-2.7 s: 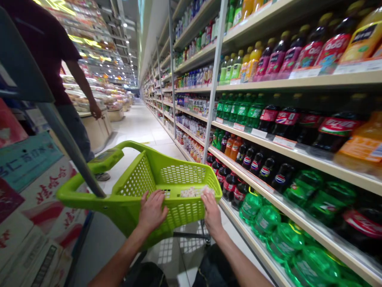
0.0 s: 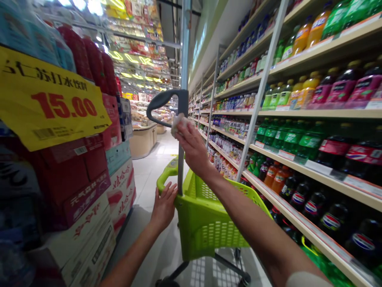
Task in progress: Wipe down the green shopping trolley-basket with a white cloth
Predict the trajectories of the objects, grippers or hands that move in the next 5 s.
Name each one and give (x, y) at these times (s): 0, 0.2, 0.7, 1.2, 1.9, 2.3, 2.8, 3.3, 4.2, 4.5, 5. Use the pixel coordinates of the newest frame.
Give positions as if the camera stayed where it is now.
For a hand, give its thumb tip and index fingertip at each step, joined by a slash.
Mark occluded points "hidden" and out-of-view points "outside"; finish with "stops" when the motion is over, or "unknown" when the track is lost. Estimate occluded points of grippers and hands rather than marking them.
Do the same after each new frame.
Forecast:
white cloth: (180, 127) (180, 168) (183, 187) (210, 199) (221, 205) (233, 208) (267, 218) (265, 219) (232, 210) (233, 210) (227, 215)
left hand: (169, 202)/(180, 189) (170, 205)/(182, 190) (170, 204)/(180, 193) (170, 201)/(176, 187) (199, 214)/(202, 198) (215, 221)/(217, 204) (226, 227)/(228, 210) (228, 229)/(230, 211) (220, 226)/(221, 207) (217, 226)/(219, 207) (223, 216)/(227, 208)
right hand: (185, 148)/(175, 140) (184, 183)/(174, 177) (188, 198)/(179, 192) (212, 214)/(203, 200) (228, 223)/(219, 208) (240, 225)/(231, 209) (261, 228)/(254, 215) (263, 231)/(256, 217) (238, 227)/(230, 211) (235, 225)/(228, 208) (227, 217)/(234, 202)

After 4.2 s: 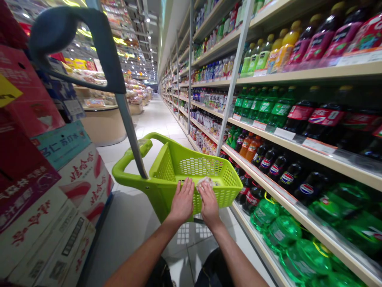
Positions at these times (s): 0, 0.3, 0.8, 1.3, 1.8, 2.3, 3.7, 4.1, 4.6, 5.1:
green shopping trolley: (184, 183) (186, 184) (185, 185) (185, 185) (187, 185) (189, 185) (190, 182) (193, 183) (192, 180) (189, 173)
white cloth: (205, 184) (205, 183) (199, 190) (180, 189) (172, 187) (158, 209) (144, 176) (141, 157) (147, 172) (151, 178)
left hand: (192, 200)/(194, 183) (189, 201)/(191, 184) (195, 192)/(200, 183) (181, 191)/(185, 186) (171, 189)/(176, 183) (158, 214)/(165, 206) (147, 174)/(156, 169) (143, 161)/(149, 152) (153, 174)/(158, 172) (148, 180)/(155, 174)
right hand: (210, 198)/(202, 186) (207, 196)/(200, 183) (199, 191)/(206, 176) (198, 195)/(199, 183) (202, 194)/(200, 184) (205, 191)/(202, 182) (206, 190)/(203, 182) (208, 188)/(204, 182) (195, 181)/(194, 172) (189, 179)/(183, 173)

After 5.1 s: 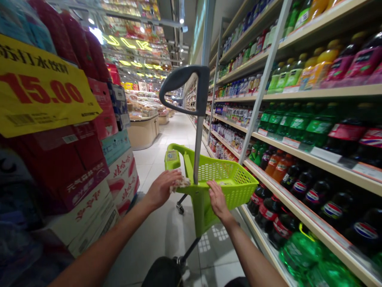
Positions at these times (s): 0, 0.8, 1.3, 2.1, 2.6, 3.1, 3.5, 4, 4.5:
green shopping trolley: (212, 183) (204, 178) (199, 182) (197, 182) (201, 184) stops
white cloth: (180, 183) (188, 188) (195, 192) (207, 189) (213, 186) (216, 185) (215, 183) (211, 182) (214, 182)
left hand: (177, 184)/(183, 179) (193, 200)/(199, 191) (188, 193)/(196, 184) (206, 191)/(212, 185) (208, 190)/(214, 183) (211, 188)/(217, 180) (219, 190)/(218, 179) (209, 187)/(213, 179) (213, 186)/(216, 179)
right hand: (211, 189)/(206, 183) (212, 185)/(206, 184) (230, 193)/(224, 185) (217, 197)/(213, 192) (234, 194)/(229, 190) (226, 194)/(222, 184) (227, 191)/(224, 184) (231, 191)/(226, 184) (230, 190)/(226, 184)

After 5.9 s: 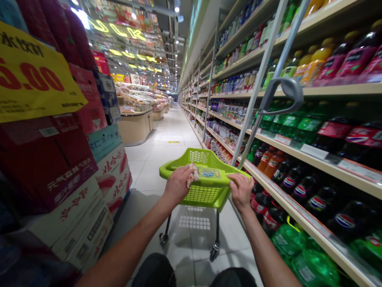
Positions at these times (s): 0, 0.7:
white cloth: (191, 175) (183, 185)
left hand: (187, 177)/(192, 171) (180, 187)/(187, 180)
right hand: (231, 180)/(227, 177) (222, 179)/(219, 172)

